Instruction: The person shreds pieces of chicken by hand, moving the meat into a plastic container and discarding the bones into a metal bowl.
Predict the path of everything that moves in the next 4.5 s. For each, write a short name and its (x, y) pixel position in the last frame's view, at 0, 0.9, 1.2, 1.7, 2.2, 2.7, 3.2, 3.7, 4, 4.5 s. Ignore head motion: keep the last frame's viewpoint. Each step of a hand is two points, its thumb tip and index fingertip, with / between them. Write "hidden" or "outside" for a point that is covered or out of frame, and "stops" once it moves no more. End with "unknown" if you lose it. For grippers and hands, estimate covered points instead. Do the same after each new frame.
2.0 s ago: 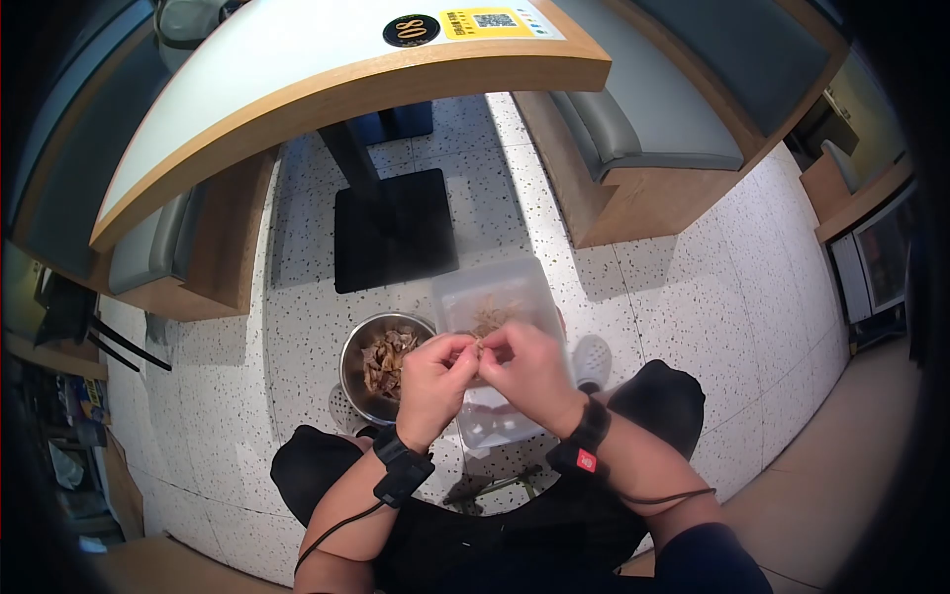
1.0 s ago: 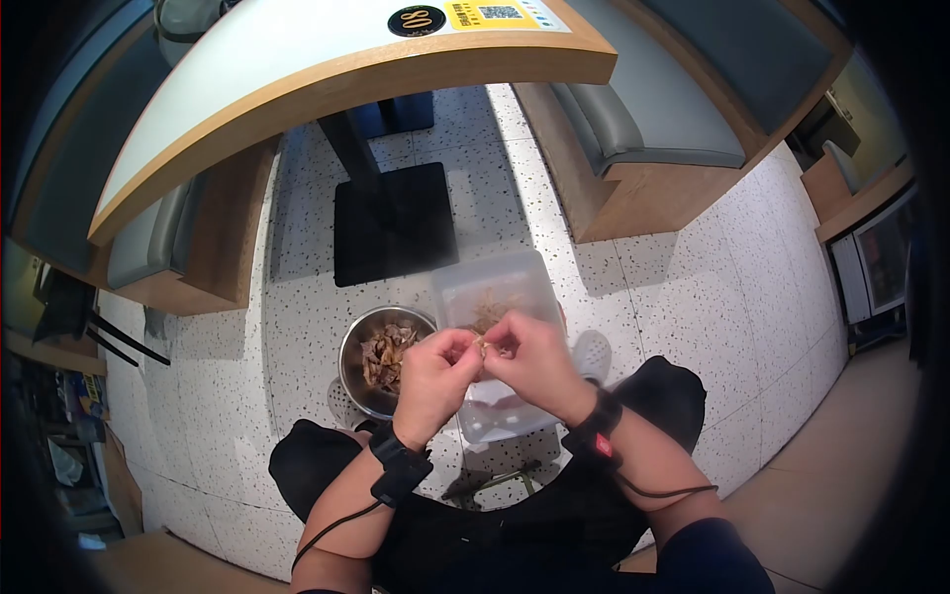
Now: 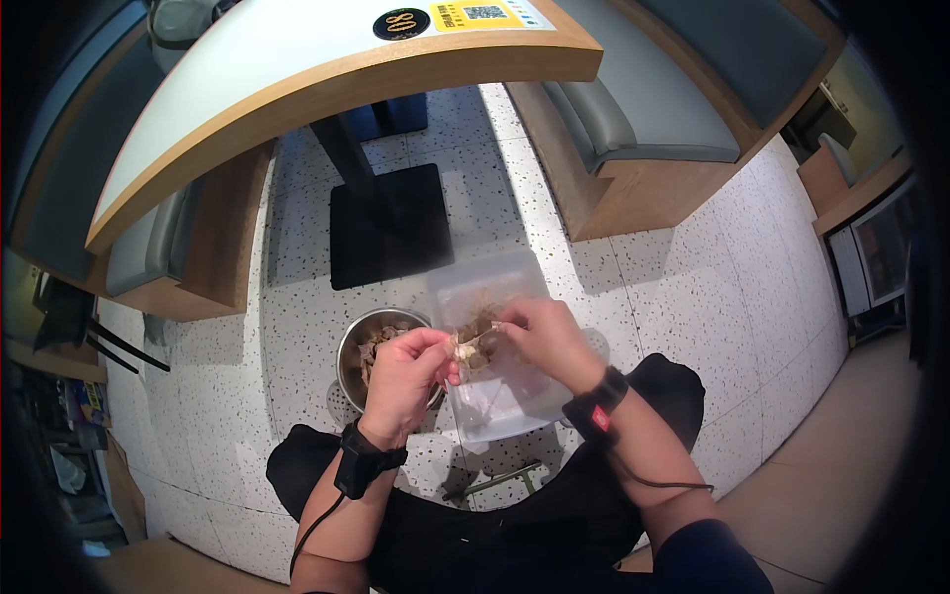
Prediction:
small piece of chicken: (465, 352) (471, 350) (473, 351) (473, 351) (463, 352) (477, 346) (480, 345) (480, 352) (485, 353) (501, 321)
left hand: (450, 345)/(456, 345) (469, 342)/(472, 342) (471, 346)/(476, 346) (472, 349)/(475, 351) (454, 343)/(461, 343) (470, 343)/(475, 341) (476, 348)/(477, 339) (479, 350)/(480, 344) (456, 341)/(456, 339) (477, 350)/(481, 327)
right hand: (506, 323)/(506, 316) (480, 353)/(478, 352) (480, 356)/(478, 355) (483, 350)/(489, 352) (516, 323)/(512, 318) (494, 349)/(487, 337) (487, 349)/(487, 348) (486, 351)/(487, 352) (496, 355)/(497, 357) (514, 317)/(507, 321)

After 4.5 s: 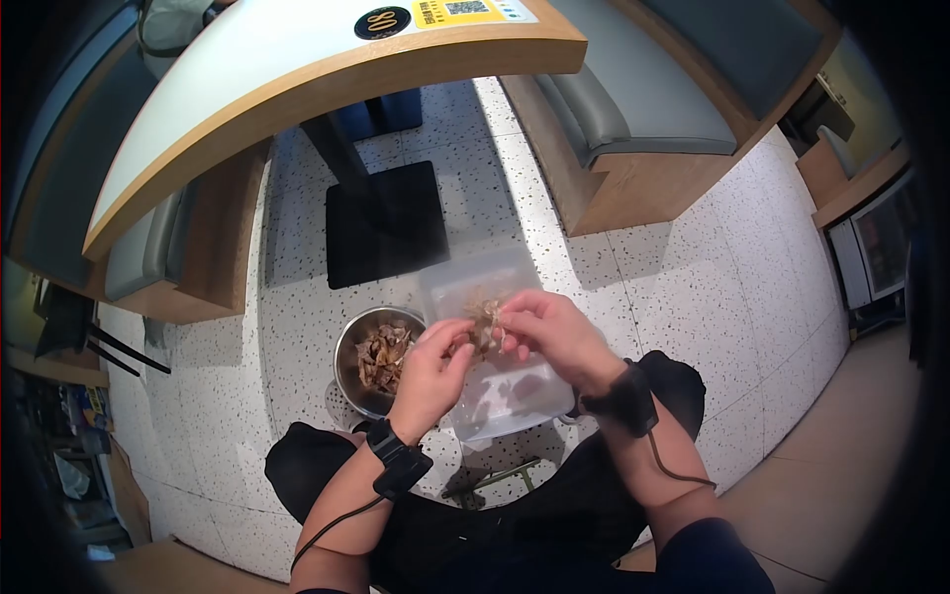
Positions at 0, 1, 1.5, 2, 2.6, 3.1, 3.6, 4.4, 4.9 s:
large chunk of cooked chicken: (484, 340) (484, 340) (484, 340) (456, 347) (473, 345) (460, 342) (447, 339) (445, 364) (440, 375)
left hand: (469, 348)/(472, 325) (462, 352)/(464, 336) (375, 356)/(371, 343) (423, 362)/(407, 335) (442, 349)/(428, 323) (455, 373)/(452, 307) (463, 365)/(442, 307) (450, 373)/(466, 337) (443, 372)/(448, 364)
right hand: (505, 315)/(498, 319) (500, 314)/(501, 315) (462, 328)/(470, 317) (488, 348)/(490, 344) (492, 345)/(491, 343) (509, 326)/(502, 328) (490, 321)/(472, 319) (484, 379)/(488, 357) (472, 380)/(479, 366)

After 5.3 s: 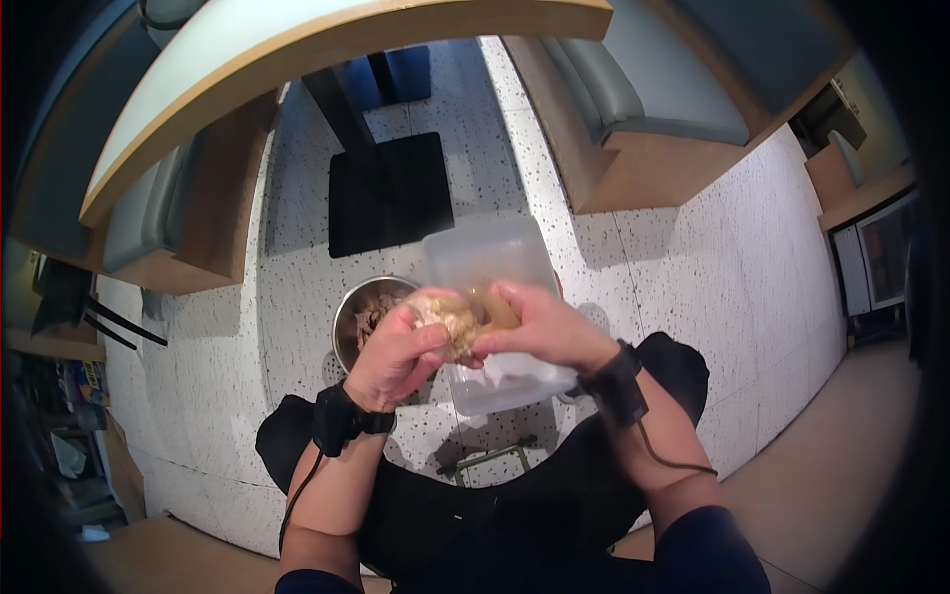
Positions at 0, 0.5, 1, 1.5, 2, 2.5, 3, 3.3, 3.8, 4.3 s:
large chunk of cooked chicken: (451, 322) (357, 281) (301, 283) (280, 288) (239, 307) (279, 319) (286, 345) (284, 331) (312, 367) (317, 386)
left hand: (445, 327)/(462, 305) (330, 278)/(353, 260) (271, 287)/(291, 267) (252, 292)/(270, 273) (217, 312)/(233, 292) (244, 323)/(270, 298) (285, 351)/(292, 321) (286, 332)/(289, 314) (316, 374)/(324, 351) (348, 401)/(362, 386)
right hand: (477, 346)/(484, 326) (475, 340)/(475, 331) (460, 364)/(464, 362) (462, 323)/(468, 318) (355, 337)/(349, 323) (326, 285)/(310, 282) (310, 354)/(331, 331) (301, 343)/(326, 318) (332, 371)/(347, 344) (321, 388)/(322, 361)

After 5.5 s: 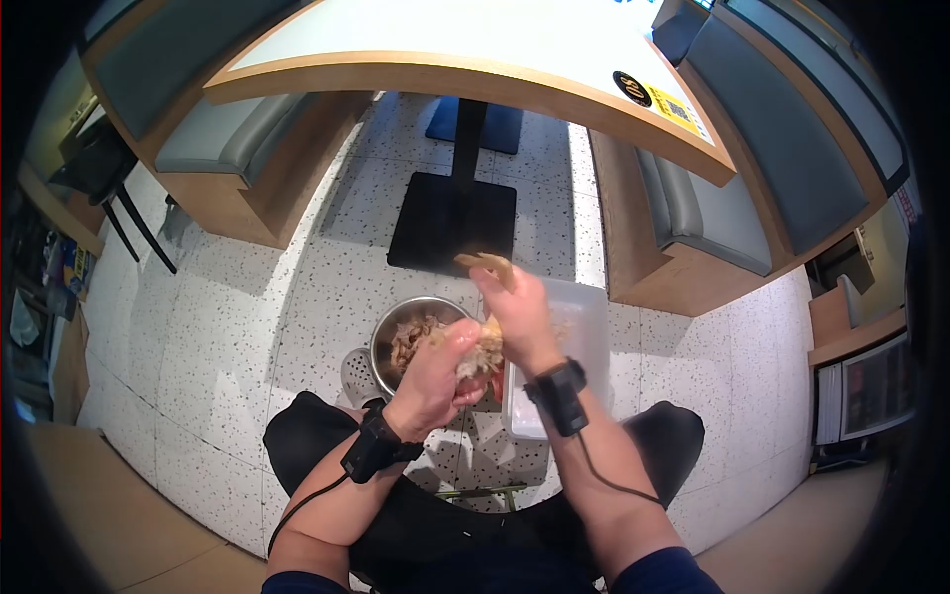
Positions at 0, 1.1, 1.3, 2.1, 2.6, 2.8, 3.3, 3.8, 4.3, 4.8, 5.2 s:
large chunk of cooked chicken: (475, 350) (465, 368) (463, 373) (485, 366) (489, 378) (489, 380) (486, 375) (508, 393) (510, 364) (513, 337) (494, 328)
left hand: (470, 326)/(487, 341) (468, 356)/(491, 370) (467, 366)/(491, 386) (499, 385)/(506, 369) (501, 395)/(505, 375) (505, 402)/(519, 386) (489, 388)/(505, 379) (508, 400)/(499, 385) (503, 374)/(492, 353) (491, 339)/(483, 331) (481, 313)/(470, 312)
right hand: (476, 270)/(470, 271) (497, 364)/(487, 342) (493, 371)/(497, 361) (511, 357)/(516, 374) (514, 364)/(519, 386) (515, 367)/(518, 380) (515, 366)/(514, 382) (527, 371)/(529, 394) (529, 342)/(532, 369) (520, 314)/(539, 346) (499, 293)/(520, 311)

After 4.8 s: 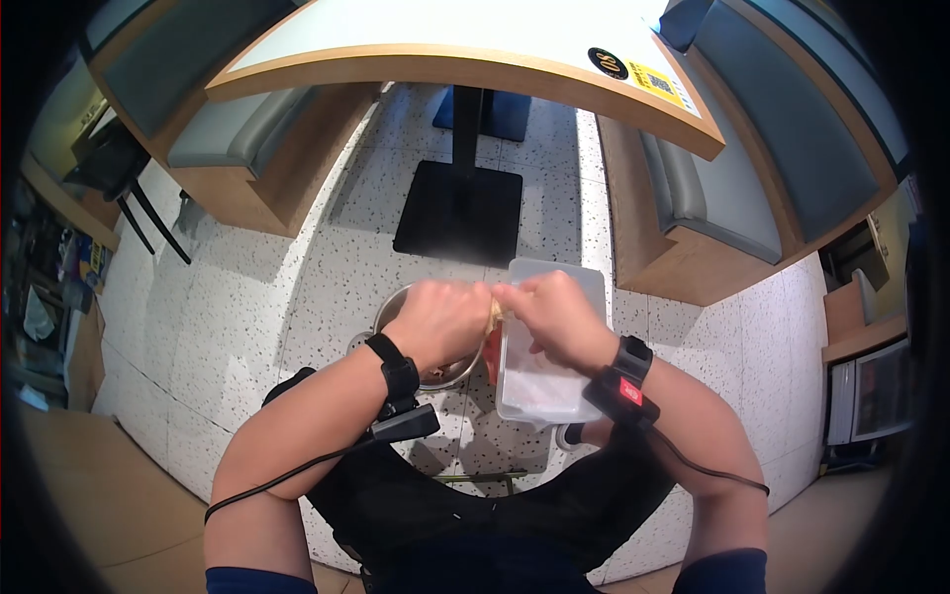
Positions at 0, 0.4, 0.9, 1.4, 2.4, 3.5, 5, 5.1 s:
large chunk of cooked chicken: (494, 312) (476, 304) (452, 293) (489, 336) hidden (457, 301) (565, 299) (566, 300)
cooked chicken wing: hidden hidden hidden hidden (522, 353) (528, 356) (540, 365) (540, 365)
left hand: (474, 314)/(466, 306) (466, 290)/(455, 288) (443, 304)/(432, 293) (479, 342)/(468, 334) (456, 356)/(463, 344) (460, 298)/(475, 292) (560, 305)/(561, 286) (560, 308)/(563, 287)
right hand: (498, 288)/(520, 322) (479, 268)/(503, 287) (476, 282)/(498, 283) (505, 349)/(534, 341) (547, 381)/(564, 373) (521, 372)/(539, 360) (593, 295)/(579, 302) (595, 293)/(581, 301)

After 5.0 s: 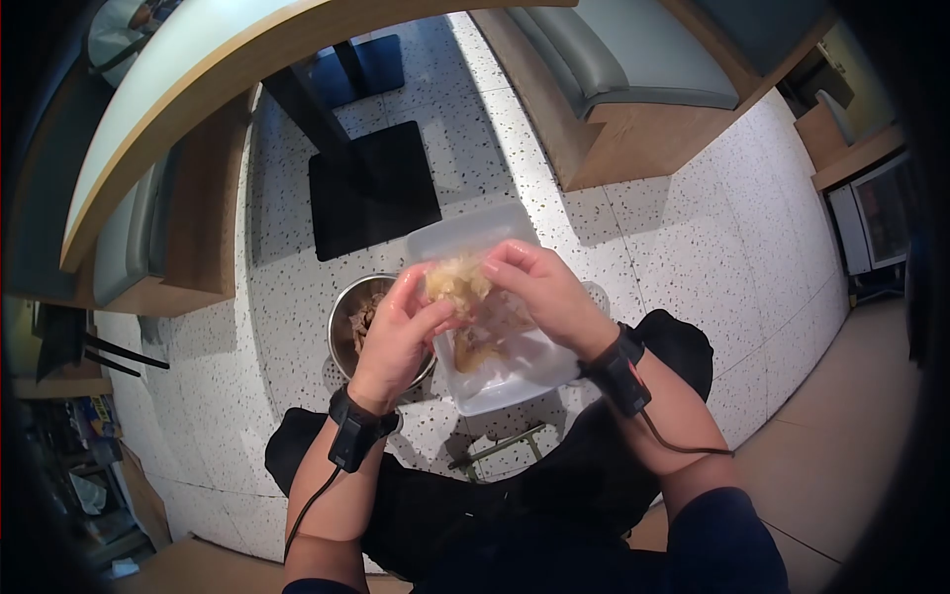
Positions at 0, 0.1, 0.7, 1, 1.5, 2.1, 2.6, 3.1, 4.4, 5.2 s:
large chunk of cooked chicken: (456, 284) (457, 285) (453, 298) (449, 307) (445, 333) (399, 328) (447, 302) (455, 291) (465, 305) (457, 303)
piece of chicken skin: hidden hidden hidden hidden hidden (519, 302) (507, 364) stops
left hand: (448, 298)/(449, 264) (450, 302)/(451, 265) (466, 315)/(453, 281) (462, 317)/(459, 294) (458, 347)/(462, 324) (403, 343)/(406, 322) (458, 332)/(447, 277) (462, 311)/(466, 271) (439, 313)/(453, 297) (443, 303)/(448, 293)
right hand: (487, 266)/(477, 277) (490, 261)/(479, 274) (460, 313)/(464, 278) (465, 309)/(475, 294) (465, 334)/(469, 322) (533, 307)/(526, 294) (474, 316)/(470, 287) (471, 316)/(465, 276) (487, 298)/(476, 282) (478, 292)/(467, 276)

